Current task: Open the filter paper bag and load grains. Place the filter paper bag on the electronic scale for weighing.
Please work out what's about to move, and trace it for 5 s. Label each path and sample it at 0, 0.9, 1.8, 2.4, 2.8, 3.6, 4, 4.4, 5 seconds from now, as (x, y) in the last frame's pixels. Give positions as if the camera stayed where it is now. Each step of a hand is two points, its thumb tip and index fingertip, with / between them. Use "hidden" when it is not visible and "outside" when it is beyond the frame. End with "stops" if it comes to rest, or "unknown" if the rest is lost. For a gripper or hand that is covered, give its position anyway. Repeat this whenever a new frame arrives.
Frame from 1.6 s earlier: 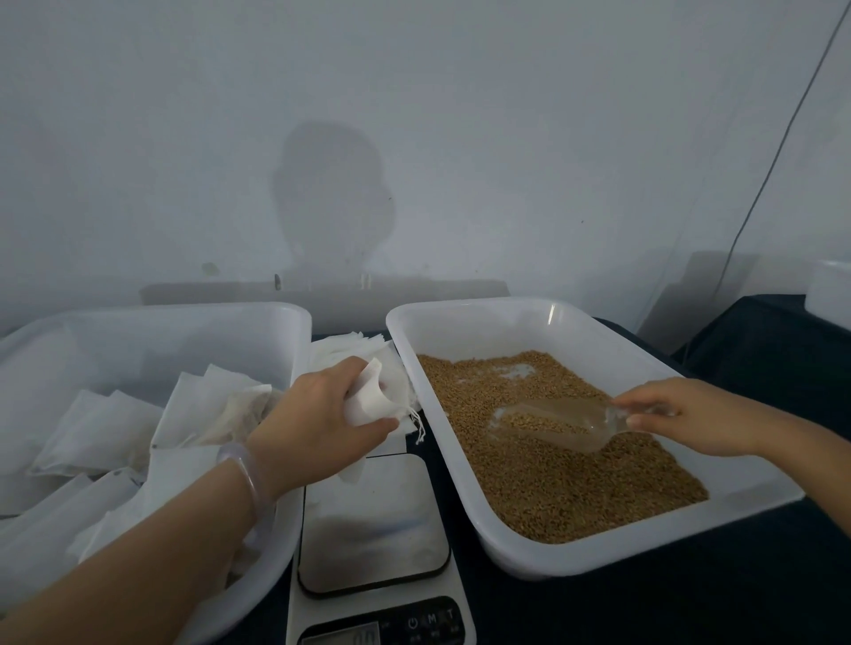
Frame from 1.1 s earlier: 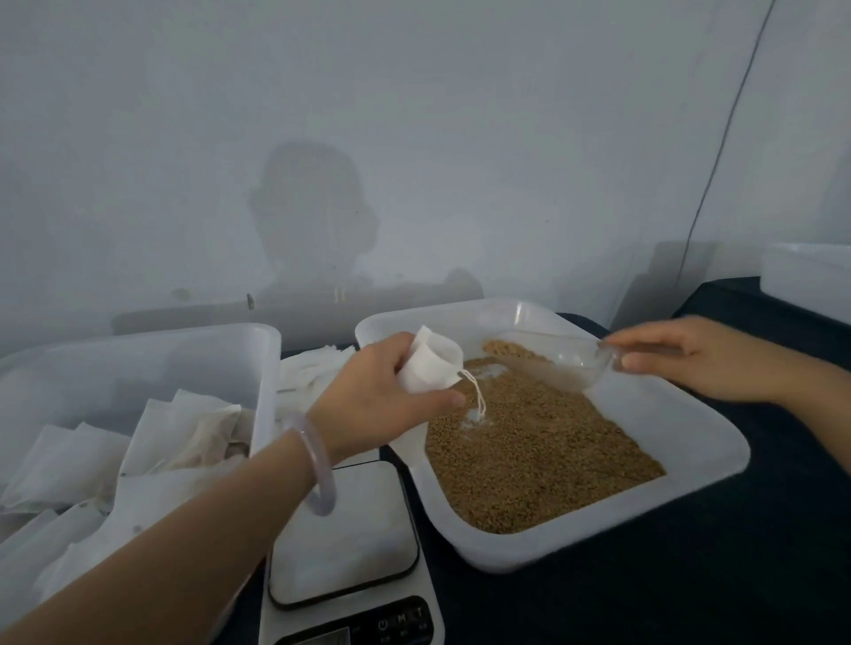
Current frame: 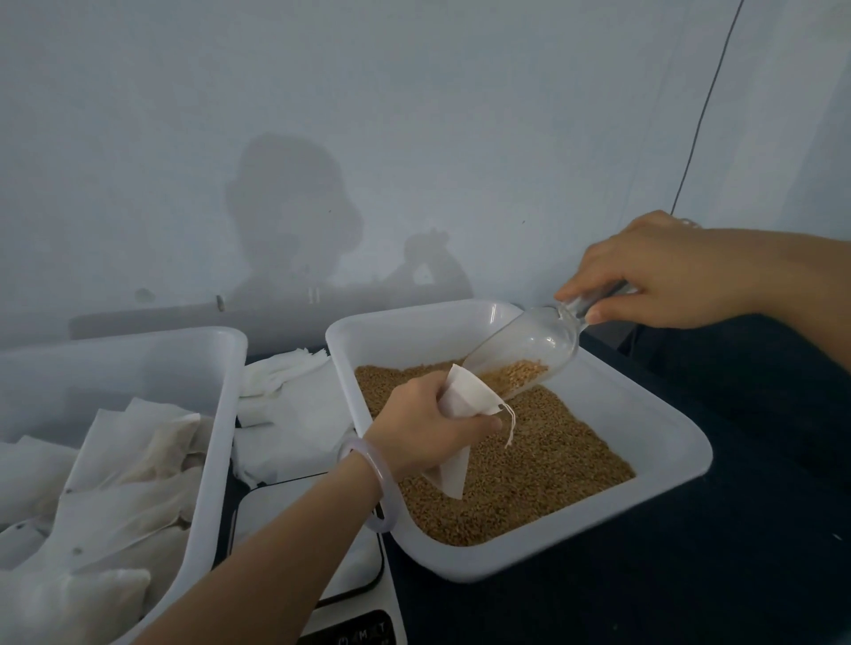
clear plastic scoop: (535, 344) (525, 412) (529, 484) stops
white drawstring filter paper bag: (463, 419) (402, 370) (267, 391) (288, 456) (293, 489) stops
left hand: (501, 419)/(475, 400) (426, 330)/(434, 350) (264, 374)/(317, 354) (292, 461)/(274, 463) (289, 482)/(268, 488) (293, 481)/(277, 482) (295, 493)/(283, 481) stops
right hand: (573, 308)/(538, 293) (567, 415)/(548, 397) (265, 405)/(278, 382) (280, 454)/(291, 438) (279, 489)/(296, 471) (287, 480)/(296, 461) (283, 490)/(280, 451) stops

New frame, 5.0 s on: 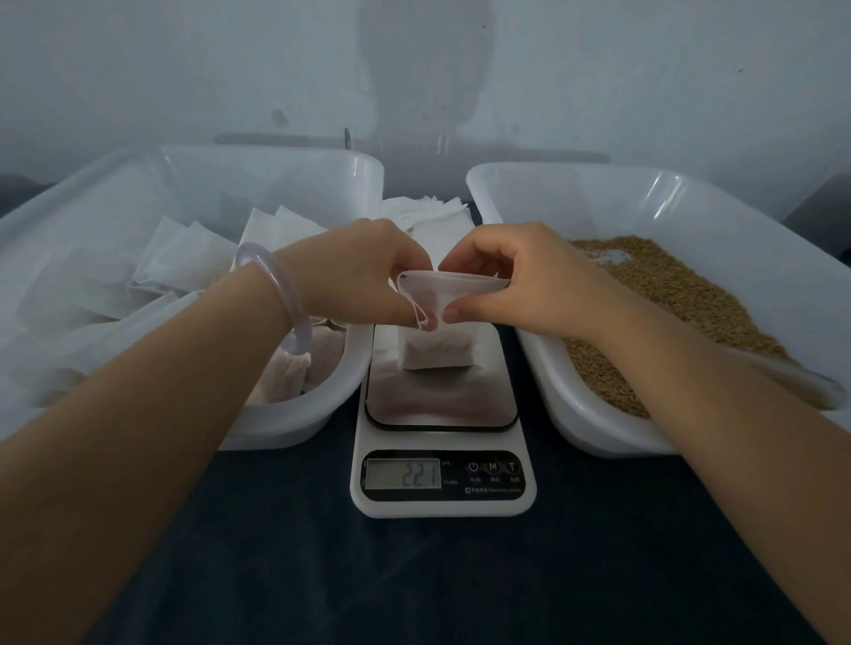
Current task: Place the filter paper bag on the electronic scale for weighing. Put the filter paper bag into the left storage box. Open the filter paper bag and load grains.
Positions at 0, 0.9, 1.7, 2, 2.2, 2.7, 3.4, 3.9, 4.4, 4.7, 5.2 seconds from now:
clear plastic scoop: (765, 368) (765, 368) (666, 340) (719, 286) outside outside outside (704, 357) (741, 364) stops
white drawstring filter paper bag: (441, 319) (457, 274) (462, 206) (542, 185) (591, 225) (631, 254) (634, 256) (593, 206) (640, 164) (496, 234) (450, 305)
left hand: (442, 322)/(425, 312) (473, 292)/(461, 246) (488, 275)/(483, 212) (552, 246)/(531, 192) (589, 266)/(569, 227) (639, 288)/(607, 249) (638, 291)/(601, 252) (623, 252)/(603, 223) (665, 253)/(669, 203) (513, 289)/(525, 240) (450, 304)/(413, 306)
right hand: (436, 315)/(433, 273) (455, 244)/(456, 243) (719, 379)/(707, 355) (791, 302)/(767, 275) outside outside outside (763, 338)/(757, 348) (683, 167)/(646, 91) (477, 220)/(481, 186) (447, 317)/(472, 307)

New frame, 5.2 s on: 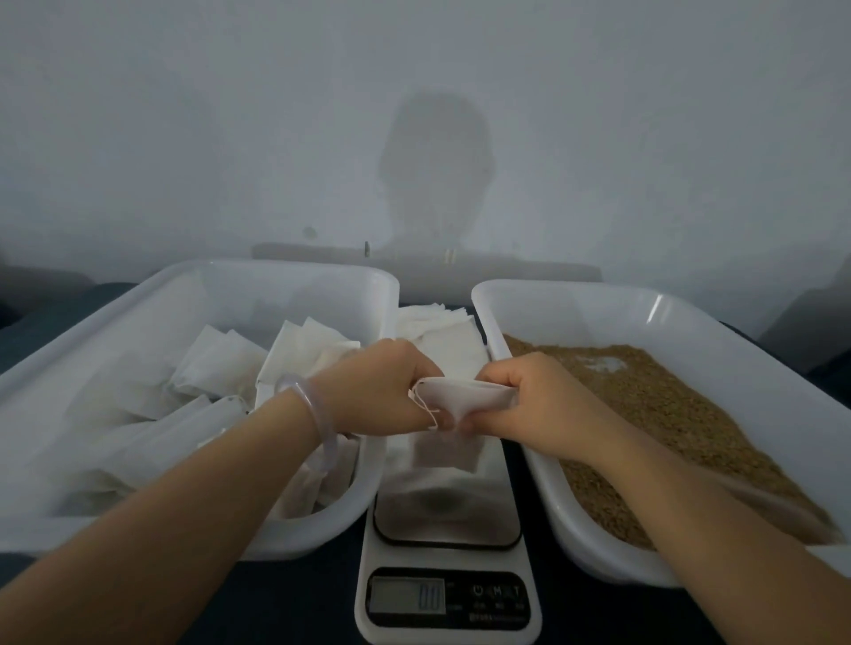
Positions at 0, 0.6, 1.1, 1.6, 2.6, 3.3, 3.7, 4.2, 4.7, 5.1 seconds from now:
white drawstring filter paper bag: (455, 422) (449, 439) (447, 438) (446, 440) (446, 439) (349, 270) (338, 341) (325, 340) stops
left hand: (455, 420)/(421, 421) (436, 436)/(412, 442) (444, 439)/(428, 438) (450, 439)/(452, 413) (451, 438)/(450, 415) (347, 269)/(337, 307) (340, 359)/(321, 358) (425, 348)/(433, 323) (395, 340)/(428, 329) (469, 400)/(471, 310)
right hand: (452, 433)/(475, 425) (453, 451)/(488, 454) (447, 449)/(454, 439) (432, 469)/(444, 426) (437, 467)/(447, 428) (461, 367)/(467, 350) (464, 372)/(464, 356) (436, 346)/(445, 336) (443, 373)/(441, 371) (478, 330)/(466, 333)

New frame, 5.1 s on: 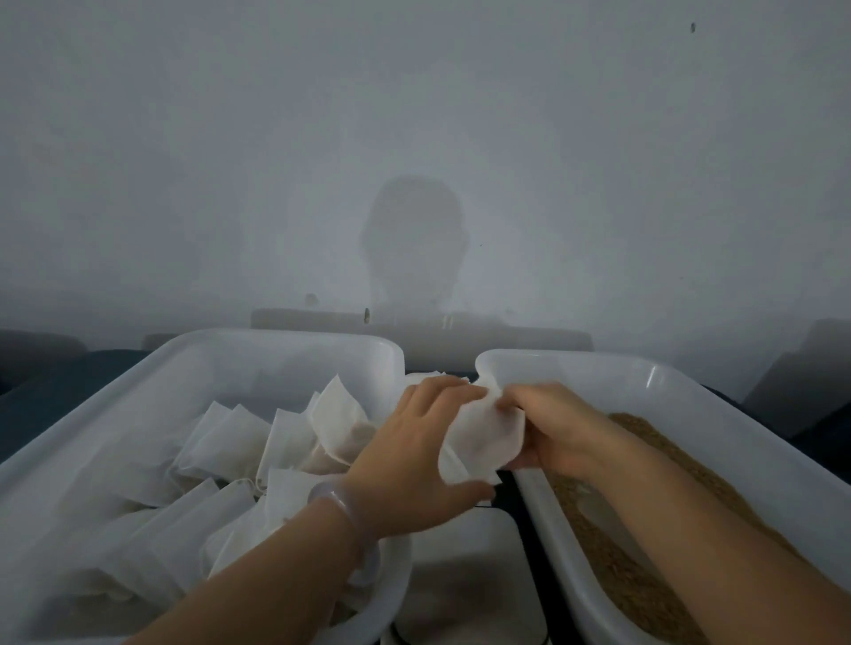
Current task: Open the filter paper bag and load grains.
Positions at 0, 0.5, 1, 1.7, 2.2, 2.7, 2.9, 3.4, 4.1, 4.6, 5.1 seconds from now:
white drawstring filter paper bag: (479, 436) (510, 446) (487, 451) (487, 444) (490, 444) (494, 447) (499, 453) (501, 459) stops
left hand: (492, 482)/(491, 390) (503, 441)/(515, 448) (488, 451)/(478, 453) (478, 451)/(459, 451) (479, 449)/(459, 447) (484, 460)/(474, 451) (485, 462)/(482, 448) (474, 457)/(486, 443) (469, 462)/(476, 453) (528, 539)/(510, 409) (523, 497)/(484, 455)
right hand: (493, 407)/(481, 409) (517, 394)/(499, 420) (491, 441)/(497, 449) (519, 397)/(503, 430) (508, 398)/(485, 437) (496, 431)/(487, 461) (497, 439)/(497, 453) (500, 454)/(492, 462) (509, 451)/(485, 461) (500, 464)/(500, 475) (554, 413)/(545, 422)

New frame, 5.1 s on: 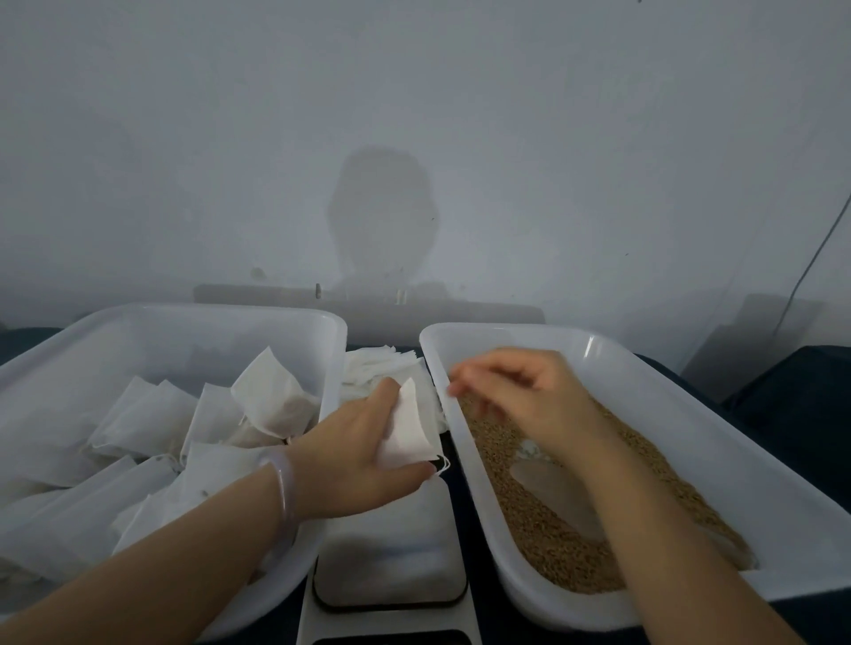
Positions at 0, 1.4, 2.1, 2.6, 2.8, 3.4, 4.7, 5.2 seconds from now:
clear plastic scoop: (578, 499) (593, 531) (609, 504) (616, 497) (619, 484) (615, 533) (666, 494) (680, 441)
white drawstring filter paper bag: (408, 428) (398, 426) (402, 426) (403, 428) (401, 425) (563, 430) (547, 424) (553, 431)
left hand: (438, 461)/(402, 422) (436, 452)/(401, 428) (437, 457)/(399, 431) (438, 457)/(397, 431) (441, 448)/(399, 423) (610, 437)/(561, 412) (585, 418)/(538, 411) (595, 434)/(544, 414)
right hand: (470, 378)/(458, 387) (633, 552)/(617, 524) (650, 503)/(620, 481) (662, 499)/(637, 472) (671, 493)/(648, 464) (641, 521)/(610, 491) (715, 485)/(689, 454) (739, 453)/(708, 417)

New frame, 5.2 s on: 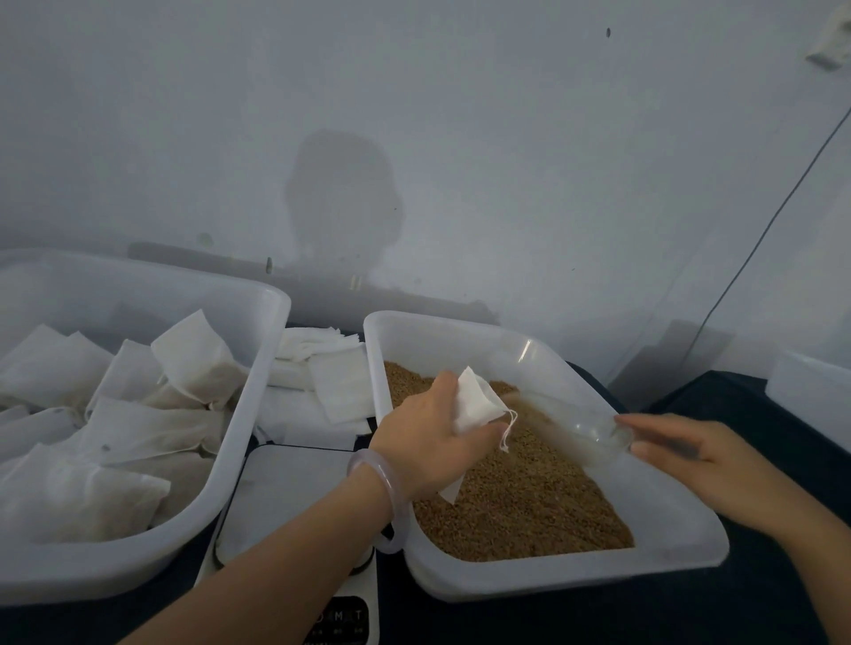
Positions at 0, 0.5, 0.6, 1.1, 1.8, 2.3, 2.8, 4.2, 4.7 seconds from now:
clear plastic scoop: (578, 431) (581, 413) (582, 411) (551, 417) (542, 414) (574, 390) (500, 510) (577, 385) (571, 381)
white drawstring filter paper bag: (473, 416) (483, 430) (483, 428) (481, 452) (479, 467) (478, 432) (470, 418) (487, 434) (490, 433)
left hand: (508, 420)/(468, 401) (521, 444)/(469, 419) (523, 445)/(468, 419) (526, 475)/(474, 438) (514, 467)/(467, 449) (515, 424)/(470, 413) (493, 433)/(455, 400) (517, 459)/(474, 415) (517, 459)/(474, 418)
right hand: (629, 447)/(608, 414) (640, 421)/(604, 387) (642, 420)/(605, 385) (595, 401)/(572, 378) (572, 378)/(535, 356) (614, 385)/(604, 368) (529, 512)/(519, 494) (633, 377)/(606, 350) (622, 367)/(605, 348)

